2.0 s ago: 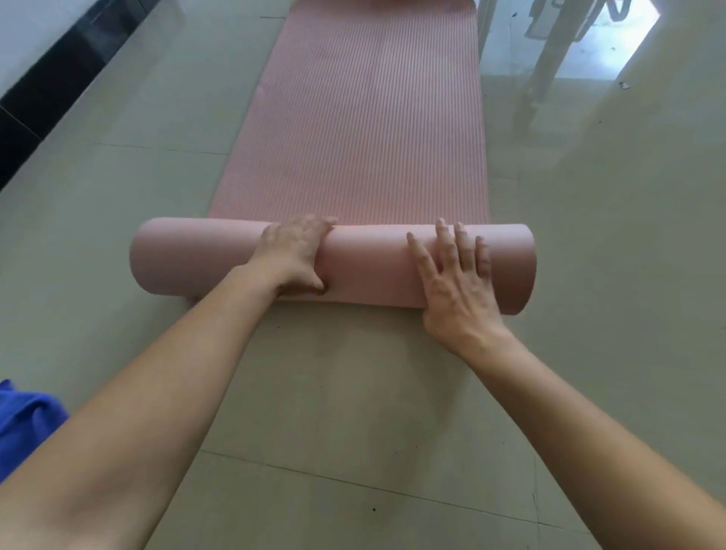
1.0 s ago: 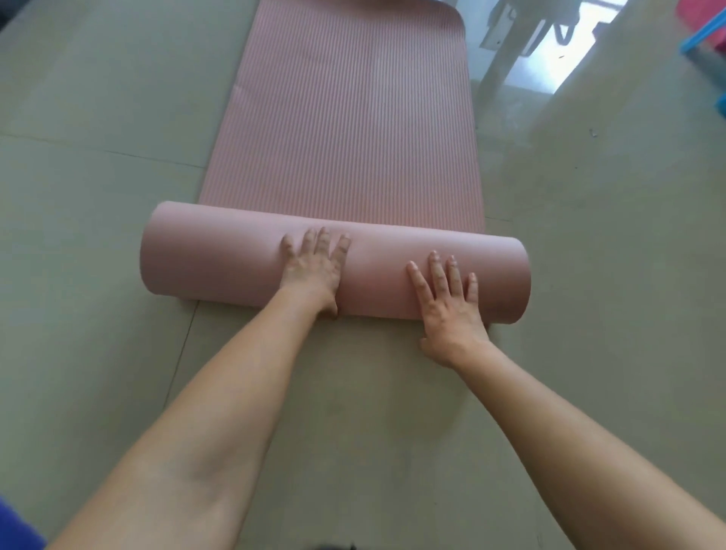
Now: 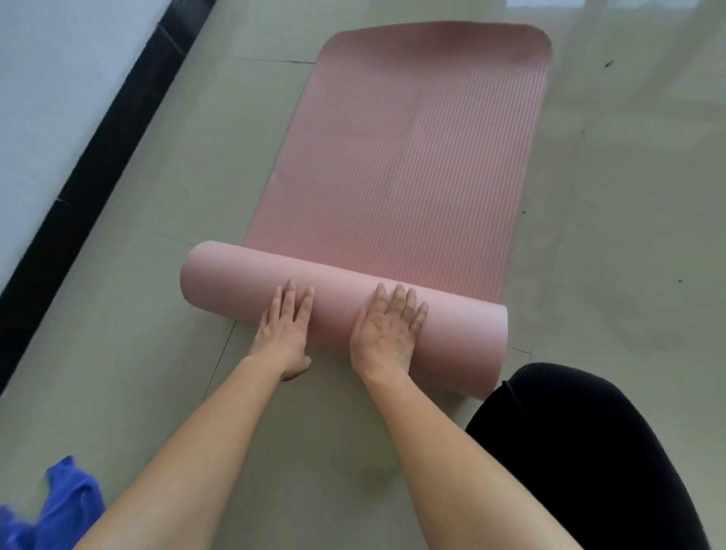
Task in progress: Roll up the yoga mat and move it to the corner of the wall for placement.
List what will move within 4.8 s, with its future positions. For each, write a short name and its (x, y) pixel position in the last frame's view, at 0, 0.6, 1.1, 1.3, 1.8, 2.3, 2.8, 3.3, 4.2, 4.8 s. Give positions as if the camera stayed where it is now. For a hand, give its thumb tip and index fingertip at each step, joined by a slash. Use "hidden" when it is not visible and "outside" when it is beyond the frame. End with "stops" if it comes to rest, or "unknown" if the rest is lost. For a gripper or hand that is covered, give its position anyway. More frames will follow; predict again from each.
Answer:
pink yoga mat: (369, 255) (382, 187) (373, 151) (374, 158) (361, 193) (344, 232) (350, 215) (340, 225) (342, 181) (345, 176)
left hand: (306, 355)/(304, 285) (357, 218)/(369, 176) (364, 206)/(368, 127) (360, 221)/(372, 148) (336, 235)/(369, 191) (319, 226)/(329, 200) (335, 254)/(353, 187) (342, 236)/(346, 194) (369, 221)/(358, 153) (359, 213)/(356, 141)
right hand: (365, 308)/(385, 283) (372, 286)/(397, 222) (392, 174)/(429, 133) (395, 242)/(421, 162) (404, 255)/(404, 184) (403, 253)/(405, 224) (408, 281)/(403, 205) (405, 242)/(429, 169) (460, 188)/(525, 192) (464, 180)/(491, 183)

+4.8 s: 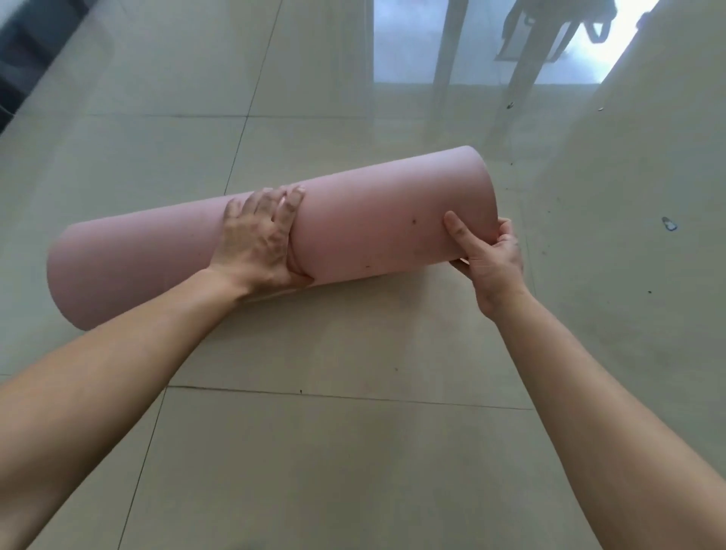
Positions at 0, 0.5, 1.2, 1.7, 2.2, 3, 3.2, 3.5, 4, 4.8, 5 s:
pink yoga mat: (289, 236) outside outside hidden hidden hidden hidden hidden outside outside outside
left hand: (317, 282)/(295, 191) (457, 99)/outside unknown

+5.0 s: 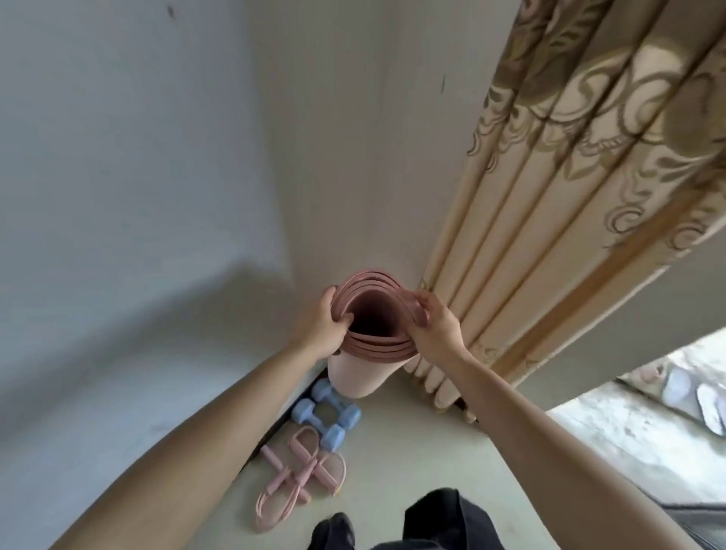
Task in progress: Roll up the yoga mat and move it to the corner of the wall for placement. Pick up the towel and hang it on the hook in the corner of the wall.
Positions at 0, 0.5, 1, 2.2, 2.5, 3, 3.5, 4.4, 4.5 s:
pink yoga mat: (371, 335) (387, 297) (370, 312) (401, 264) (401, 264) hidden hidden hidden hidden
left hand: (352, 312)/(341, 286) (369, 293)/(360, 290) (355, 315)/(348, 310) (301, 256)/(268, 237) (236, 345)/(168, 340) unknown
right hand: (405, 316)/(410, 297) (410, 295)/(406, 282) (386, 308)/(382, 293) (333, 235)/(326, 207) (276, 283)/(255, 244) outside unknown

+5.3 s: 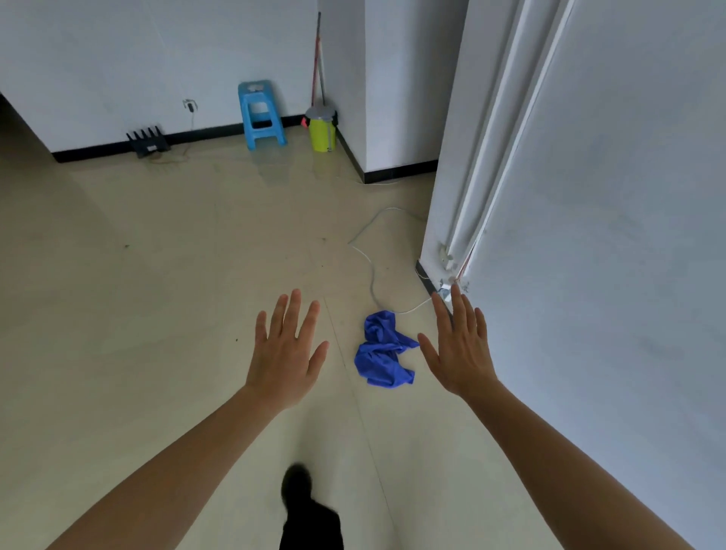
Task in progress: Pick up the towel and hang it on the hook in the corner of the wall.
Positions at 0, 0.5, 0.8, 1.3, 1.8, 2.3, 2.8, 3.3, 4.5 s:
blue towel: (385, 350) (385, 350) (385, 350) (385, 350) (380, 346) (378, 303) (414, 219) (443, 236) hidden
left hand: (322, 342)/(310, 306) (343, 236)/(344, 216) (354, 251)/(359, 234) (357, 324)/(362, 316) (357, 351)/(356, 352) (370, 294)/(369, 294) (396, 198)/(397, 197) (479, 171)/(473, 184) unknown
right hand: (423, 334)/(440, 298) (403, 272)/(427, 250) (406, 274)/(427, 256) (386, 340)/(399, 328) (380, 356)/(382, 355) (396, 310)/(398, 311) (433, 227)/(433, 224) (500, 239)/(502, 243) unknown

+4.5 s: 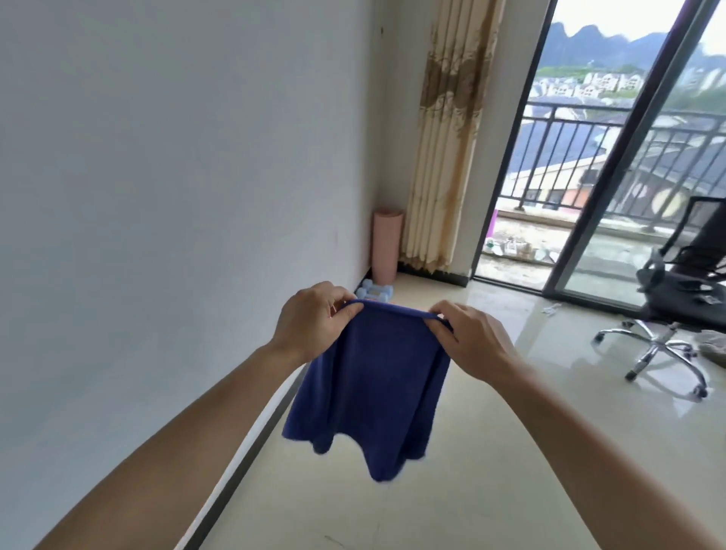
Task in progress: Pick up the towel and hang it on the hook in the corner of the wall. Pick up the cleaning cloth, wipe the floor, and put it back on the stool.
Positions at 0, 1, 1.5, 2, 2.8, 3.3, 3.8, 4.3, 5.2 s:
blue towel: (374, 380) (437, 197) (423, 153) (407, 114) (382, 77) (381, 82) (391, 72) hidden hidden
left hand: (357, 304)/(356, 306) (428, 164)/(427, 164) (419, 127)/(418, 129) (398, 86)/(397, 87) (373, 35)/(372, 37) (373, 46)/(374, 49) (382, 92)/(375, 85) (408, 131)/(401, 125) (530, 264)/(550, 272)
right hand: (431, 318)/(431, 318) (454, 163)/(452, 167) (439, 130)/(437, 133) (412, 88)/(410, 90) (384, 30)/(382, 32) (383, 52)/(382, 51) (390, 96)/(390, 84) (399, 142)/(388, 130) (460, 273)/(439, 257)

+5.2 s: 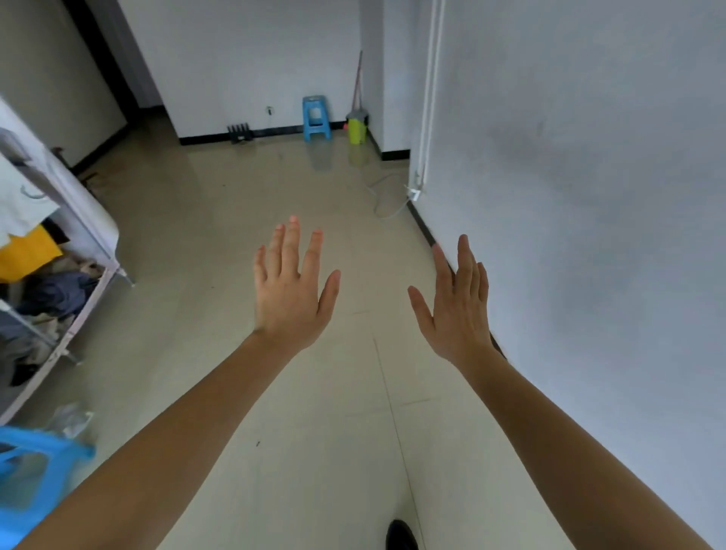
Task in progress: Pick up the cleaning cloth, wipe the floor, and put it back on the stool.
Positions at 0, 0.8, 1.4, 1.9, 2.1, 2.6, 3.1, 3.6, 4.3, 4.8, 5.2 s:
left hand: (332, 271)/(312, 235) (251, 120)/(240, 110) (274, 87)/(267, 81) (266, 77)/(260, 73) (270, 65)/(265, 60) (283, 57)/(279, 53) (280, 55)/(277, 53) (292, 58)/(290, 57) (303, 76)/(303, 76) (303, 102)/(307, 102) (306, 99)/(308, 101)
right hand: (415, 287)/(441, 245) (300, 134)/(308, 116) (305, 100)/(312, 90) (291, 85)/(296, 77) (294, 73)/(299, 64) (301, 65)/(305, 59) (297, 63)/(299, 57) (309, 65)/(312, 61) (314, 78)/(317, 77) (313, 101)/(314, 101) (317, 97)/(318, 99)

